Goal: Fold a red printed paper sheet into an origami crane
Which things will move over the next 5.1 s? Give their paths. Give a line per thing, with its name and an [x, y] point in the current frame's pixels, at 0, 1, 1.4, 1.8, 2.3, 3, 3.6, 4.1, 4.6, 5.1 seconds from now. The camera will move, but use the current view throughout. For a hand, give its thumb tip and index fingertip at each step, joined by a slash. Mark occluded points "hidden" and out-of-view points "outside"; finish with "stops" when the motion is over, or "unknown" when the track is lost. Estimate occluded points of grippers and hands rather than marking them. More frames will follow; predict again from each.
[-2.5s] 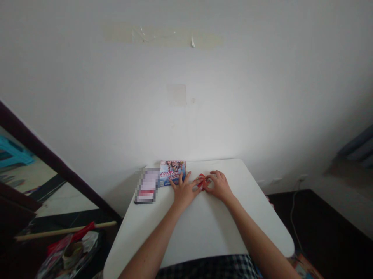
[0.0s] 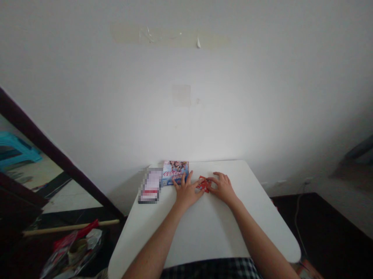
left hand: [204, 191]/[204, 180] [199, 192]/[198, 183] [199, 191]/[198, 185] [199, 188]/[198, 187] [199, 186]/[198, 186] [200, 187]/[201, 182] stops
right hand: [209, 187]/[207, 179] [210, 187]/[202, 184] [206, 190]/[203, 184] [205, 191]/[202, 186] [205, 188]/[205, 188] [205, 189]/[206, 189] [208, 186]/[210, 188] [206, 187]/[209, 189] [205, 186]/[209, 189] [206, 187]/[207, 184]

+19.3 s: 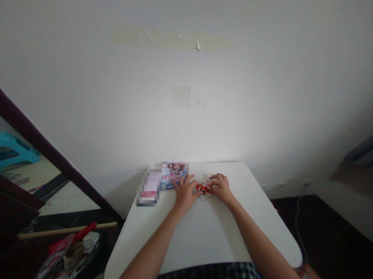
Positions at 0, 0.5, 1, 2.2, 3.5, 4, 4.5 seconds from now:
red printed origami paper: [203, 189] [203, 189] [207, 178] [201, 188] stops
left hand: [200, 193]/[199, 187] [200, 190]/[198, 188] [194, 185]/[193, 177] [199, 192]/[200, 183] [197, 190]/[198, 184] [201, 195]/[200, 185] [201, 201]/[201, 187]
right hand: [208, 188]/[209, 188] [206, 189]/[209, 191] [212, 181]/[212, 181] [207, 191]/[203, 187] [216, 190]/[206, 187] [209, 188]/[207, 186] [209, 188]/[209, 188]

